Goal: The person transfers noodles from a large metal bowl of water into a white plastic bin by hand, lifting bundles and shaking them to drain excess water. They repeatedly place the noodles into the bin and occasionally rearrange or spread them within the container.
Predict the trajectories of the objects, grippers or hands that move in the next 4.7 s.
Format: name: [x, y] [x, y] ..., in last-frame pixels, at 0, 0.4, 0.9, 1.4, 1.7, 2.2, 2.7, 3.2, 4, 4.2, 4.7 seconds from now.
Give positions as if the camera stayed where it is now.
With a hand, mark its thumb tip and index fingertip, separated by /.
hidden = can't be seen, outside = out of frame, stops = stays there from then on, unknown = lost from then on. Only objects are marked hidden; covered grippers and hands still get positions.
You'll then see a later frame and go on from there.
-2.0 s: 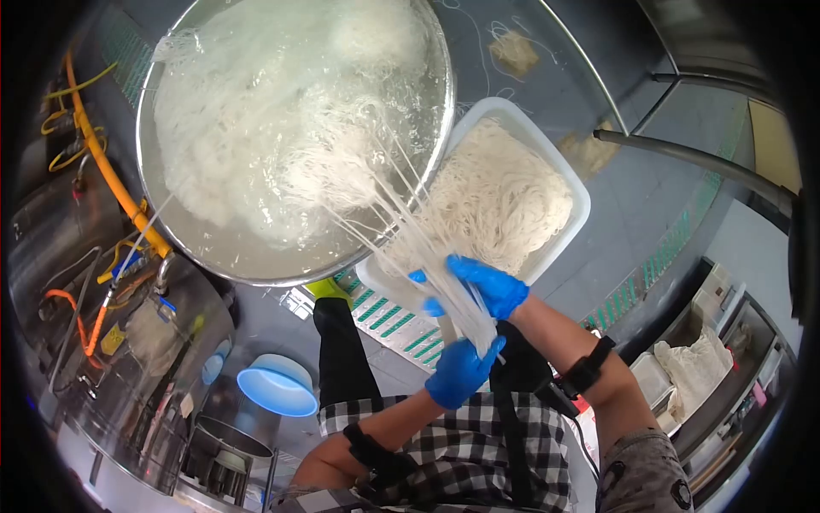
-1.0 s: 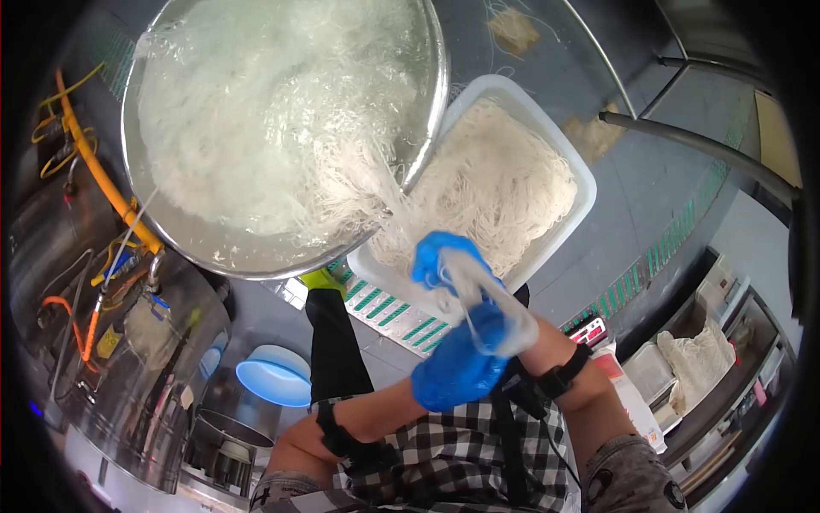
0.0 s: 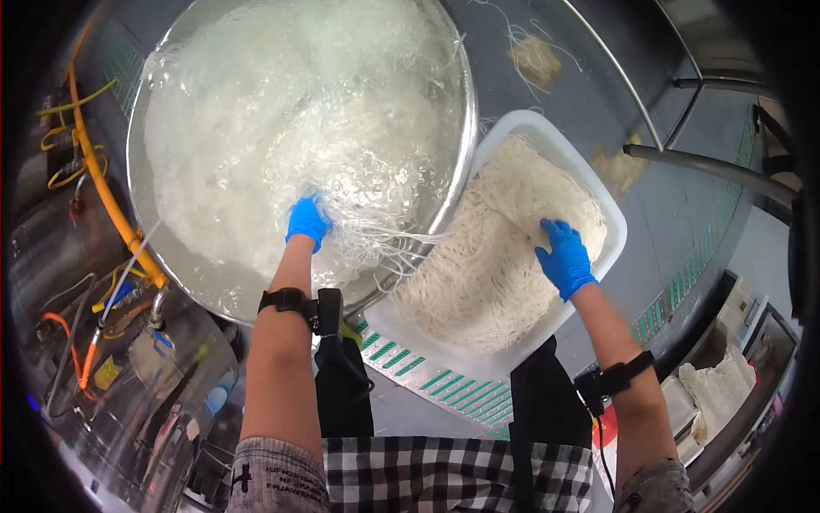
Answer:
bundle of white noodles: [343, 221] [331, 285] [491, 397] [426, 461] [407, 314] [456, 283] [378, 284] [460, 375] outside [426, 502] outside
left hand: [330, 216]/[321, 192] [355, 357]/[333, 316] [403, 359]/[374, 317] [127, 256]/[134, 255] [131, 374]/[131, 347] [452, 356]/[430, 330] [398, 299]/[370, 286] [340, 308]/[374, 316] outside/[367, 484] outside [38, 338]/[50, 333]
right hand: [539, 248]/[543, 226] [341, 346]/[352, 263] [447, 480]/[447, 418] [748, 433]/[722, 408] [602, 305]/[602, 263] [517, 302]/[511, 261] [394, 313]/[395, 300] [607, 372]/[576, 369] outside [454, 483]/[471, 445] [579, 449]/[588, 424]

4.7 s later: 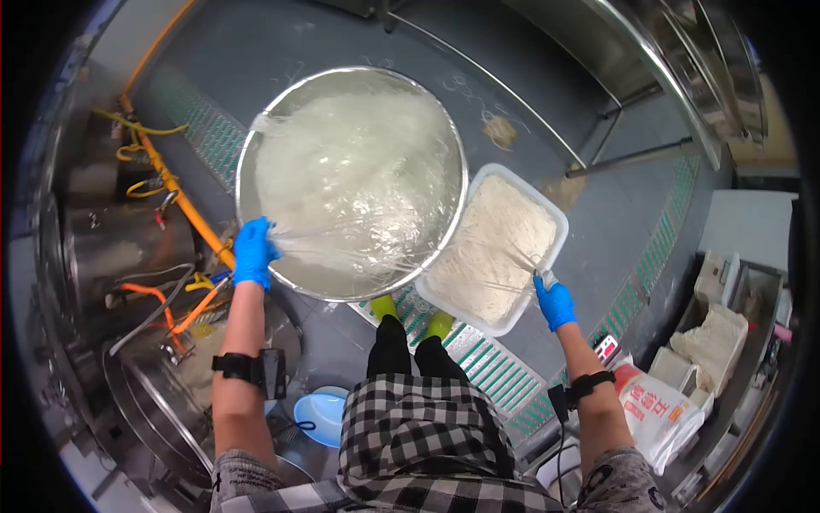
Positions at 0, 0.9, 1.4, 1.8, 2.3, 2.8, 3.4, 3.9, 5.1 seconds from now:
thin bunch of noodle strands: hidden hidden hidden hidden [423, 262] [423, 262] [412, 269] [443, 277] [492, 278]
left hand: [266, 218]/[271, 222] [86, 318]/[88, 323] [114, 284]/[114, 288] [111, 289]/[110, 288] [130, 235]/[131, 217] [397, 292]/[390, 288] [415, 274]/[410, 275] [366, 238]/[371, 247] [409, 308]/[411, 296]
right hand: [537, 281]/[539, 274] [465, 345]/[466, 339] [414, 361]/[418, 354] [395, 349]/[396, 340] [421, 323]/[425, 313] [455, 226]/[467, 212] [412, 302]/[415, 305] [512, 277]/[511, 296] [502, 280]/[499, 289]

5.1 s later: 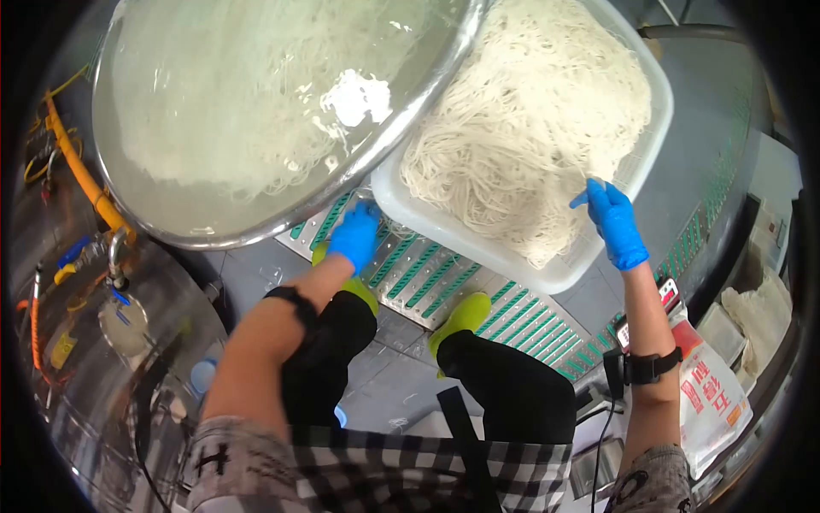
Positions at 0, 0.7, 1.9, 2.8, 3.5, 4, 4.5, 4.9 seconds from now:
thin bunch of noodle strands: [564, 173] [521, 175] [629, 189] hidden hidden hidden hidden hidden
left hand: [373, 236]/[377, 211] [404, 217]/[406, 211] [427, 47]/[471, 61] [302, 126]/[323, 116] unknown
right hand: [589, 181]/[579, 203] [532, 187]/[525, 211] [670, 256]/[648, 278] [322, 42]/[300, 45] unknown

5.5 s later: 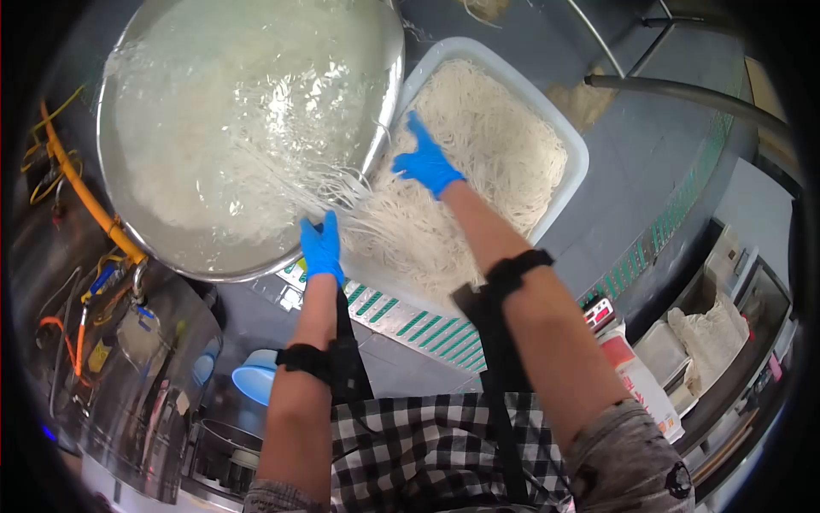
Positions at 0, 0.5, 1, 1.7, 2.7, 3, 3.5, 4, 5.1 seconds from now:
bundle of white noodles: [365, 218] [357, 260] [436, 264] [334, 204] hidden hidden hidden hidden hidden
bundle of white noodles: hidden hidden hidden hidden [436, 247] [415, 203] [355, 187] [369, 194] [348, 232]
left hand: [336, 211]/[318, 208] [326, 186]/[342, 185] [468, 340]/[475, 321] [318, 187]/[313, 174] [231, 172]/[241, 163] [406, 287]/[397, 261] [325, 198]/[301, 177] [339, 191]/[333, 164] [126, 177]/[135, 165]
right hand: [393, 158]/[405, 122] [395, 333]/[394, 320] [449, 247]/[425, 225] [341, 256]/[337, 239] [607, 380]/[584, 340] [538, 190]/[536, 165] [350, 214]/[350, 204] [397, 226]/[381, 229] [549, 305]/[533, 282]

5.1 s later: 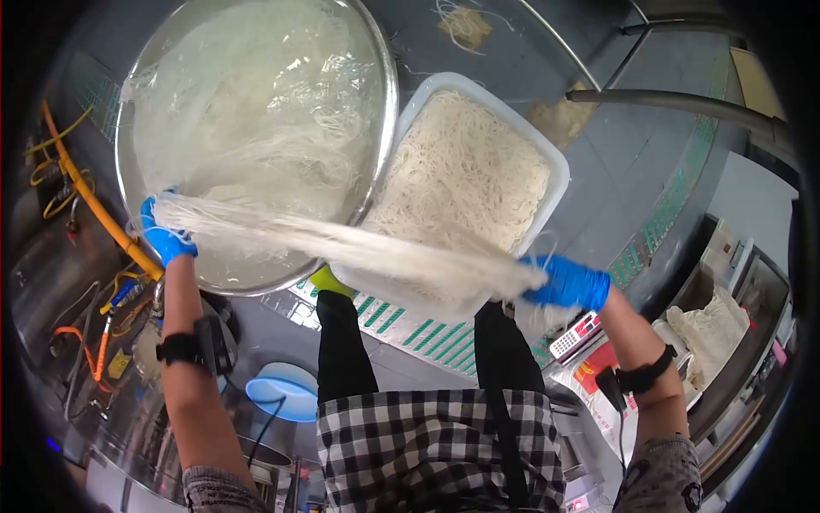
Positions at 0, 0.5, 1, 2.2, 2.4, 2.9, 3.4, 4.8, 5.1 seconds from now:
bundle of white noodles: [359, 246] [420, 236] [353, 214] [404, 229] [365, 205] [363, 214] [420, 230] [385, 212] [354, 218]
left hand: [159, 200]/[167, 189] [426, 280]/[419, 261] [340, 173]/[348, 177] [426, 288]/[432, 273] [351, 228]/[332, 221] [356, 151]/[364, 155] [425, 289]/[439, 275] [353, 222]/[336, 213] [334, 164]/[338, 166]
right hand: [524, 299]/[511, 281] [503, 196]/[507, 176] [353, 252]/[352, 246] [488, 184]/[497, 163] [390, 186]/[397, 163] [367, 251]/[364, 252] [450, 252]/[438, 245] [415, 200]/[419, 172] [358, 257]/[359, 250]

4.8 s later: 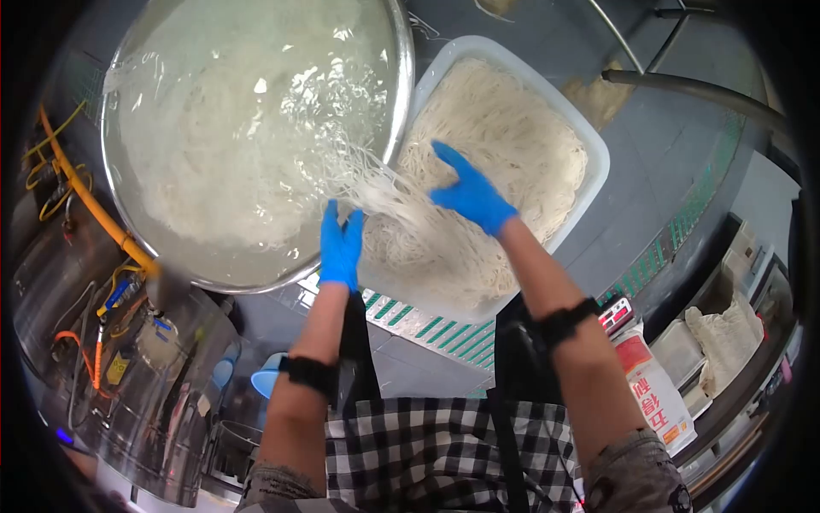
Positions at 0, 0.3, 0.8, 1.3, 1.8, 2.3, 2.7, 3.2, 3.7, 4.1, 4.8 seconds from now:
bundle of white noodles: [397, 205] [360, 209] [416, 243] [360, 193] [343, 231] [427, 253] [401, 252] [448, 244] hidden hidden hidden
single noodle strand: hidden hidden hidden hidden hidden hidden hidden [341, 224] [379, 232] [368, 251] hidden
left hand: [359, 215]/[339, 204] [335, 145]/[342, 147] [463, 323]/[472, 306] [340, 262]/[334, 249] [339, 268]/[340, 261] [358, 251]/[373, 236] [431, 301]/[437, 278] [385, 267]/[396, 253] [381, 267]/[395, 246] [360, 257]/[376, 256] [276, 100]/[259, 69]
right hand: [434, 190]/[439, 155] [364, 256]/[366, 246] [438, 240]/[424, 244] [362, 216]/[400, 164] [348, 260]/[356, 250] [530, 234]/[535, 212] [390, 256]/[388, 254] [522, 205]/[526, 170] [406, 279]/[401, 280] [449, 263]/[453, 270] [387, 41]/[417, 5]

